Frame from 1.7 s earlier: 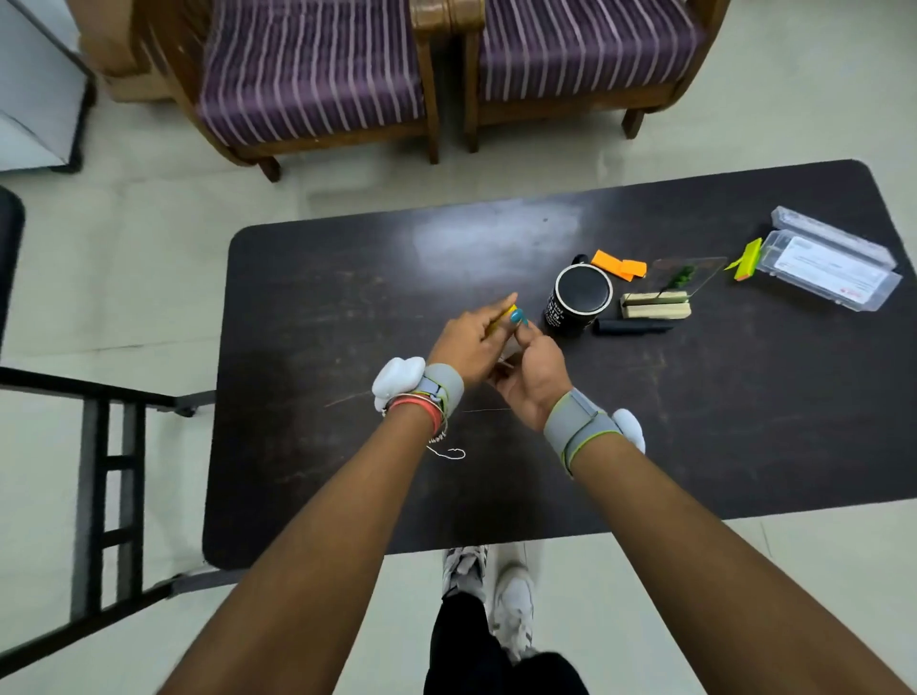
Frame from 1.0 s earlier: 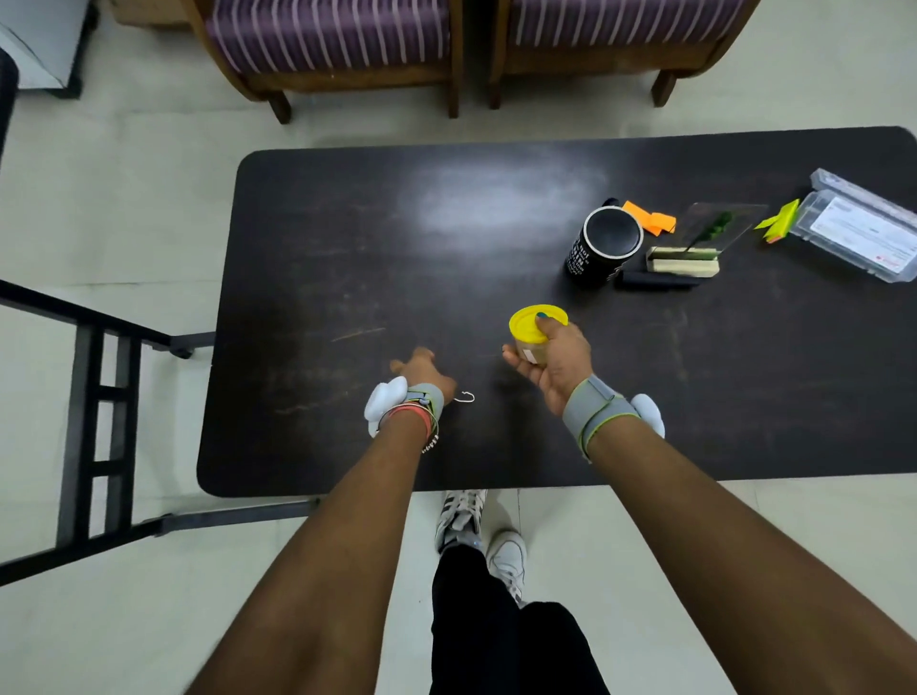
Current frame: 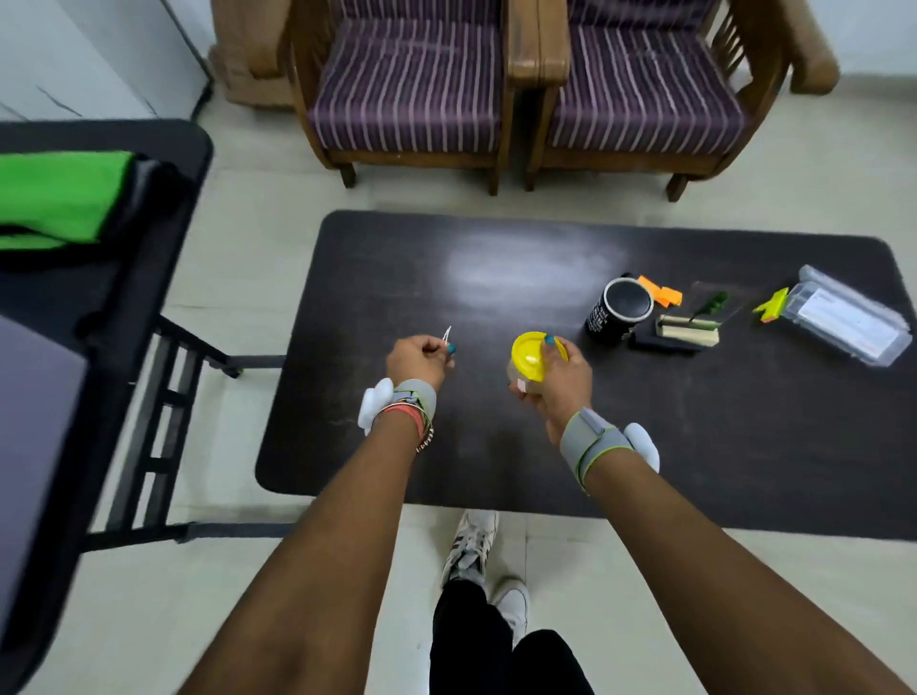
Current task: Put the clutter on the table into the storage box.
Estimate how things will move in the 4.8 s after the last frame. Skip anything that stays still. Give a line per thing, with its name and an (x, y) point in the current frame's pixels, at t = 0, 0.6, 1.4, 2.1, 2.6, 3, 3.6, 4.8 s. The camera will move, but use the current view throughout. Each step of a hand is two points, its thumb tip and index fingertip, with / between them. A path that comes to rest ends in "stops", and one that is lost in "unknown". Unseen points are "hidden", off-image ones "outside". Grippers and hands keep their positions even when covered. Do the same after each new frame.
small jar with yellow lid: (534, 361) (513, 220) (595, 189) (635, 186) (648, 138) (639, 141) (412, 32) outside
white paper clip: (446, 337) (435, 155) (586, 118) (689, 93) (651, 63) (500, 13) outside hidden
left hand: (445, 350)/(452, 351) (429, 204)/(442, 204) (548, 180)/(561, 183) (638, 118)/(637, 129) (625, 98)/(627, 146) (649, 110)/(615, 133) outside outside
right hand: (546, 340)/(541, 337) (520, 194)/(514, 180) (626, 127)/(588, 170) (647, 127)/(597, 148) (668, 99)/(617, 145) (656, 114)/(626, 156) outside/(426, 28) outside

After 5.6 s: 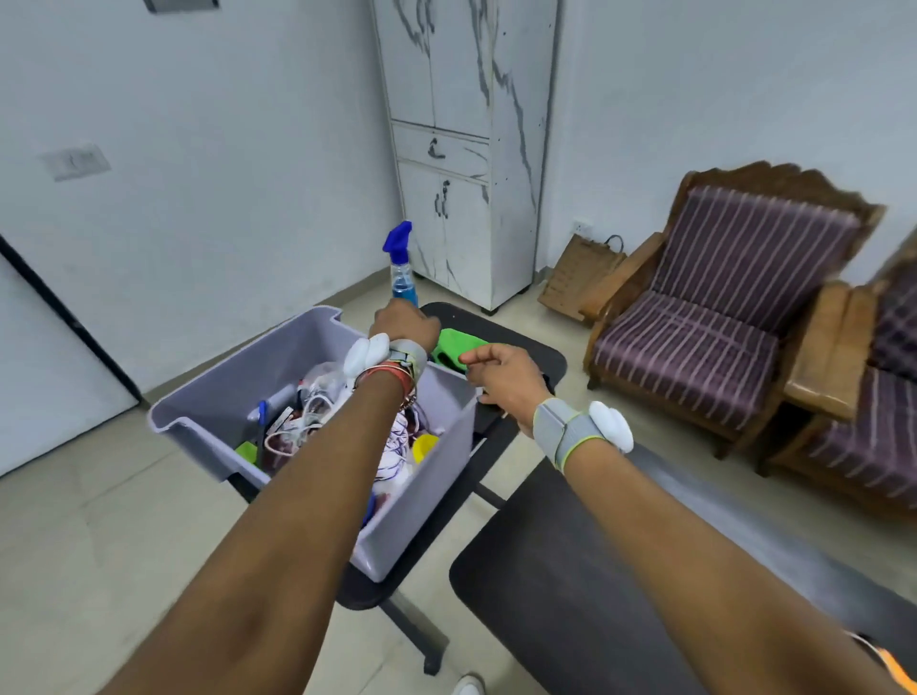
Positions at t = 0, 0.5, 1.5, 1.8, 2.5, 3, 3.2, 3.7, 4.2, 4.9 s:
left hand: (431, 321)/(423, 328) (748, 418)/(733, 420) outside outside outside outside outside outside outside outside
right hand: (472, 373)/(459, 363) (802, 453)/(787, 444) outside outside outside outside outside outside outside outside

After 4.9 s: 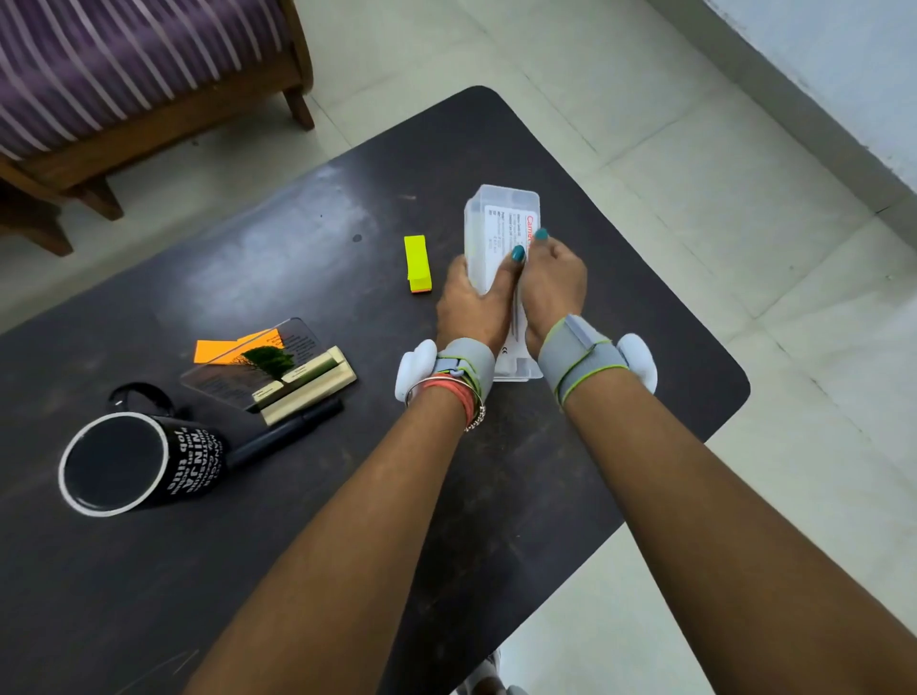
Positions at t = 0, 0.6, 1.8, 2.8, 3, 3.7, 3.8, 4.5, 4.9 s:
clear plastic pencil case: (503, 272) (487, 283) (431, 270) (388, 257) (389, 264) (396, 254) (395, 247) (323, 423) hidden
yellow sticky notes: (417, 264) (417, 264) (353, 211) (271, 358) (272, 356) (245, 223) (242, 202) hidden hidden
orange sticky notes: (238, 347) (238, 347) hidden (272, 331) (270, 329) (251, 267) (256, 252) outside hidden
left hand: (516, 255)/(496, 263) (458, 236)/(475, 273) (353, 236)/(332, 224) (243, 336)/(248, 328) (245, 336)/(243, 330) (257, 245)/(258, 238) (257, 223)/(259, 216) unknown
right hand: (537, 236)/(516, 238) (500, 229)/(479, 271) (439, 201)/(430, 254) (371, 194)/(383, 239) (372, 200)/(383, 244) (386, 185)/(401, 236) (383, 175)/(400, 228) (291, 178)/(348, 322) unknown

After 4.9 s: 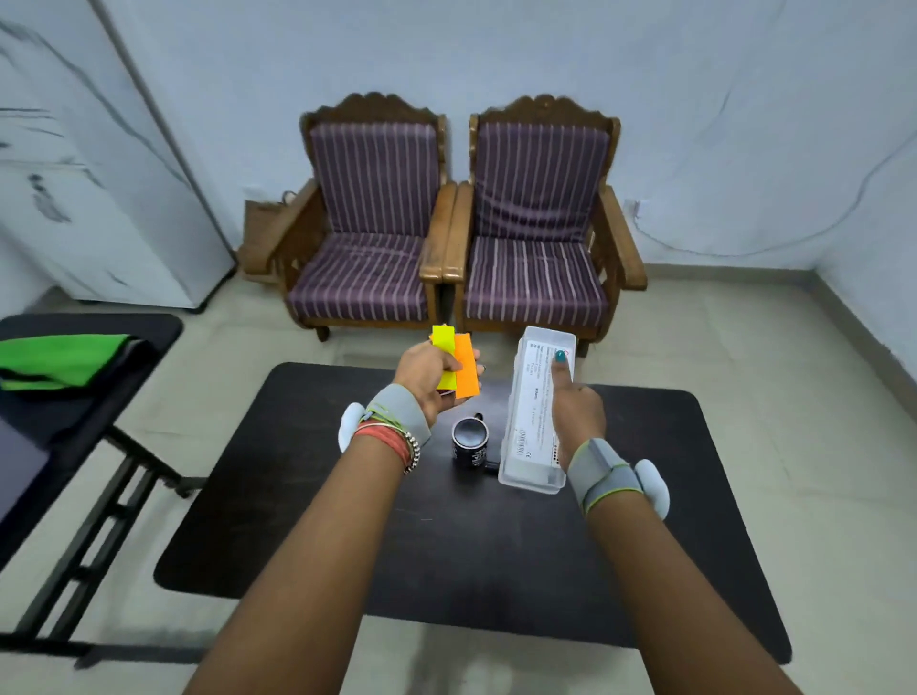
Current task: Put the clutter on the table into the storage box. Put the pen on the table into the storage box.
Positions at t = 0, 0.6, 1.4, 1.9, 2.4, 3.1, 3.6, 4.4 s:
clear plastic pencil case: (537, 410) (194, 377) outside outside outside stops
yellow sticky notes: (444, 348) (50, 350) outside outside outside stops
orange sticky notes: (466, 365) (96, 367) outside outside outside stops
left hand: (455, 374)/(468, 349) (63, 390)/(77, 353) outside outside outside (217, 361)/(226, 349) (401, 440)/(413, 434) (493, 477)/(498, 458)
right hand: (558, 353)/(543, 394) (211, 298)/(215, 345) outside outside outside (281, 400)/(267, 404) (437, 469)/(432, 471) (526, 501)/(526, 496)

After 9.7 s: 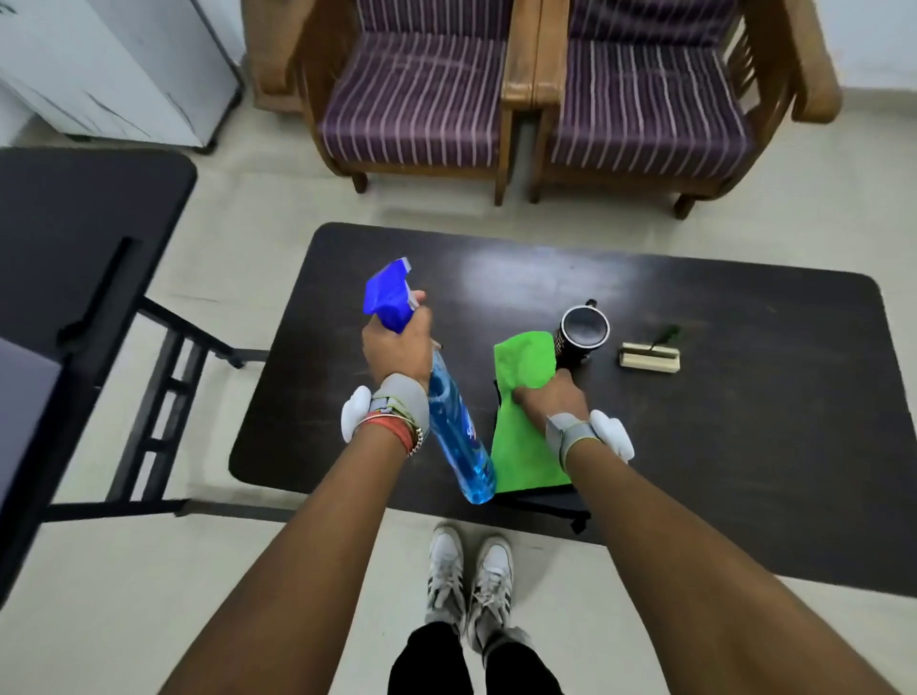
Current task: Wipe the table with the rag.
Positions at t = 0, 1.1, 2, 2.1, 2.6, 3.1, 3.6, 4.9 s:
blue spray bottle: (441, 394) (427, 400) (453, 452) (488, 463) (491, 506) (464, 527) (542, 545) (709, 432)
green rag: (527, 418) (497, 417) (506, 394) (521, 403) (566, 433) (529, 459) (619, 478) (774, 522)
left hand: (423, 315)/(424, 309) (415, 332)/(409, 338) (436, 382)/(429, 393) (475, 388)/(464, 396) (466, 435)/(462, 443) (437, 456)/(430, 468) (583, 474)/(574, 478) (804, 403)/(793, 401)
right hand: (517, 391)/(546, 385) (476, 372)/(502, 380) (501, 377)/(518, 363) (516, 384)/(534, 371) (561, 415)/(579, 402) (521, 430)/(538, 423) (630, 459)/(654, 457) (810, 516)/(835, 537)

